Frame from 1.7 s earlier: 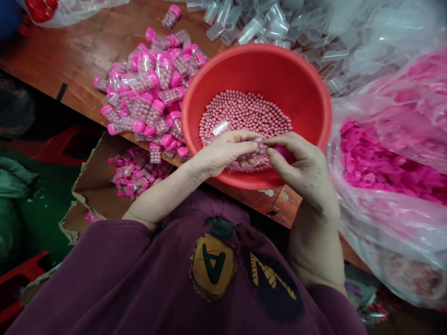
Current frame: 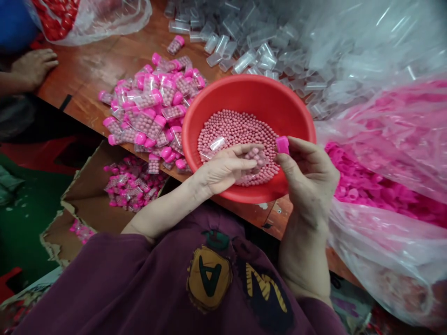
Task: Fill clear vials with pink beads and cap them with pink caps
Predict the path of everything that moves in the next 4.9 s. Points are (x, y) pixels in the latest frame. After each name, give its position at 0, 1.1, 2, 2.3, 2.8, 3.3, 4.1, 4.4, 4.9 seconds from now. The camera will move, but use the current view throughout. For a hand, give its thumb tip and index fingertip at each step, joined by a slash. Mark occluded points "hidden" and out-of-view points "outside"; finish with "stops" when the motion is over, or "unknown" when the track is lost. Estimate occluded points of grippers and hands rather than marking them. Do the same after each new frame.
clear plastic vial: (254, 155) (248, 159) (249, 160) (251, 162) (251, 163) (204, 113) hidden hidden hidden
pink flip cap: (282, 145) (257, 155) (257, 156) (256, 158) (258, 159) (210, 103) hidden hidden hidden
left hand: (262, 160)/(261, 146) (267, 157)/(262, 152) (272, 161)/(266, 154) (272, 161)/(262, 151) (277, 167)/(260, 151) (214, 106)/(214, 91) (224, 137)/(232, 132) (245, 129)/(246, 133) (278, 156)/(286, 153)
right hand: (275, 154)/(282, 137) (263, 169)/(255, 159) (241, 171)/(257, 146) (238, 170)/(254, 148) (239, 171)/(256, 151) unknown

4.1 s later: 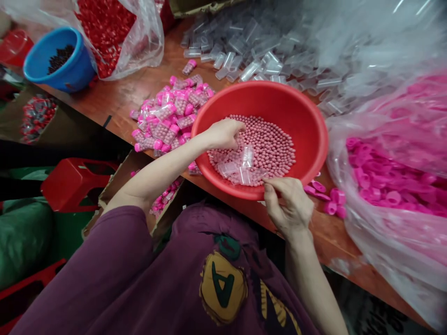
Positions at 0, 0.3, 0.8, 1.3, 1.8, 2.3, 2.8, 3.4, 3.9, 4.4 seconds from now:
clear plastic vial: hidden hidden (286, 142) (263, 155) (259, 158) (260, 155) (257, 155) (254, 154) (252, 157) (255, 158)
pink flip cap: hidden hidden hidden (348, 157) (270, 153) (275, 147) (267, 148) (262, 148) stops
left hand: (232, 140)/(240, 135) (253, 132)/(255, 136) (286, 154)/(294, 151) (266, 149)/(280, 143) (260, 160)/(272, 151) (257, 164)/(268, 151) (265, 152)/(268, 150) (266, 152)/(265, 152) (264, 150)/(264, 153) (269, 150)/(265, 152)
right hand: (266, 184)/(260, 183) (273, 192)/(268, 190) (311, 180)/(307, 175) (335, 164)/(353, 149) (275, 158)/(270, 150) (280, 151)/(276, 144) (272, 151)/(266, 147) (268, 153)/(260, 148) (271, 157)/(279, 133) (244, 164)/(260, 146)

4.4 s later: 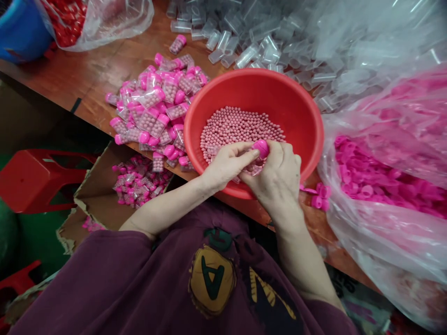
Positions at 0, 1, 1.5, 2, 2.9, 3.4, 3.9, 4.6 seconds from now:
clear plastic vial: hidden (248, 153) (260, 153) (239, 145) (272, 150) (291, 153) (268, 155) (260, 156)
left hand: (271, 149)/(265, 150) (244, 127)/(254, 127) (244, 150)/(245, 151) (232, 149)/(236, 148) (257, 132)/(257, 133) (278, 162)/(280, 160) (266, 159)/(281, 151) (264, 171)/(272, 148)
right hand: (241, 161)/(258, 143) (269, 152)/(270, 138) (266, 158)/(263, 148) (249, 172)/(252, 154) (365, 180)/(363, 175) (297, 163)/(292, 161) unknown

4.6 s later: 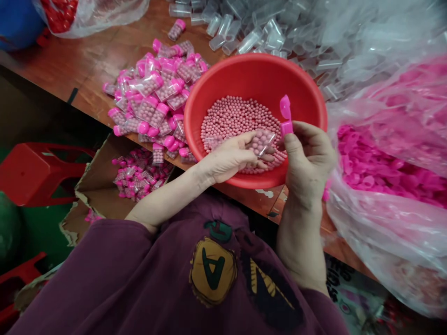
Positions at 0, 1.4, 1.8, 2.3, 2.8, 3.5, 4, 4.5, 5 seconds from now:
clear plastic vial: (263, 143) (267, 149) (266, 150) (269, 150) (266, 148) (264, 149) (263, 145) stops
pink flip cap: (287, 128) (289, 136) (286, 134) (287, 135) (281, 139) (291, 131) (287, 133) (270, 135) (271, 137)
left hand: (266, 159)/(275, 136) (268, 153)/(275, 152) (274, 145)/(273, 149) (275, 141)/(275, 151) (273, 148)/(269, 151) (261, 155)/(276, 147) (273, 163)/(274, 140) (272, 143)/(276, 145) (277, 141)/(273, 146)
right hand: (285, 135)/(295, 122) (286, 141)/(294, 130) (284, 140)/(289, 130) (284, 141)/(289, 131) (279, 145)/(282, 133) (295, 139)/(288, 129) (291, 138)/(290, 128) (276, 137)/(275, 135) (277, 141)/(272, 139)

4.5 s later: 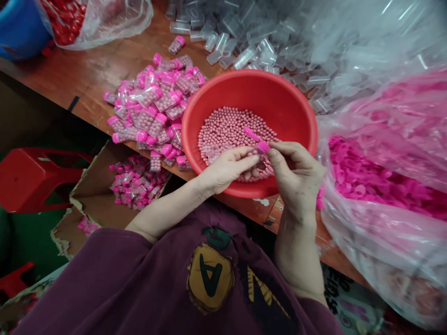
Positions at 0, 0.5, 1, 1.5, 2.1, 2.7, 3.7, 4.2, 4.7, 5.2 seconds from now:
clear plastic vial: (255, 155) (256, 155) (257, 159) (257, 159) (261, 168) (253, 158) hidden hidden hidden hidden
pink flip cap: (263, 146) (263, 148) (262, 152) (259, 148) (269, 160) (254, 146) (169, 67) hidden hidden hidden
clear plastic vial: hidden hidden hidden hidden hidden hidden hidden hidden (251, 146) (260, 143)
left hand: (265, 154)/(269, 156) (269, 153)/(266, 156) (276, 156)/(261, 161) unknown
right hand: (268, 149)/(267, 147) (269, 153)/(265, 150) (261, 164)/(258, 150) (241, 165)/(254, 137) (276, 155)/(266, 125) (241, 163)/(253, 138) (226, 156)/(228, 124) (308, 192)/(304, 183) (269, 162)/(266, 149) (278, 139)/(289, 120)

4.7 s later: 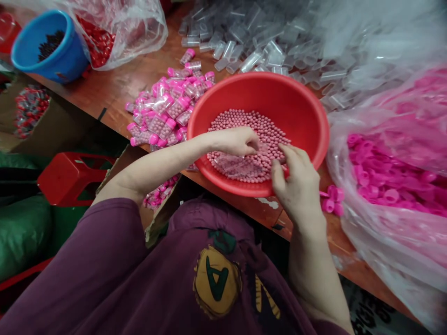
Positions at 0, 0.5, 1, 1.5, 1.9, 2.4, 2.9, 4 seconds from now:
clear plastic vial: (256, 146) (264, 142) (274, 138) (286, 132) (258, 141) (255, 148) (253, 150) (249, 147)
pink flip cap: hidden hidden hidden hidden (289, 125) (269, 141) (265, 142) (258, 141)
left hand: (254, 149)/(255, 151) (250, 134)/(257, 131) (265, 161)/(267, 158) (290, 147)/(291, 136) (259, 138)/(262, 140) (252, 140)/(266, 137) (253, 140)/(262, 140) (255, 141)/(258, 142)
right hand: (273, 161)/(270, 148) (281, 137)/(292, 118) (333, 197)/(330, 189) (358, 167)/(366, 173) (293, 133)/(291, 126) (265, 152)/(268, 136) (268, 147)/(266, 140) (262, 146)/(258, 145)

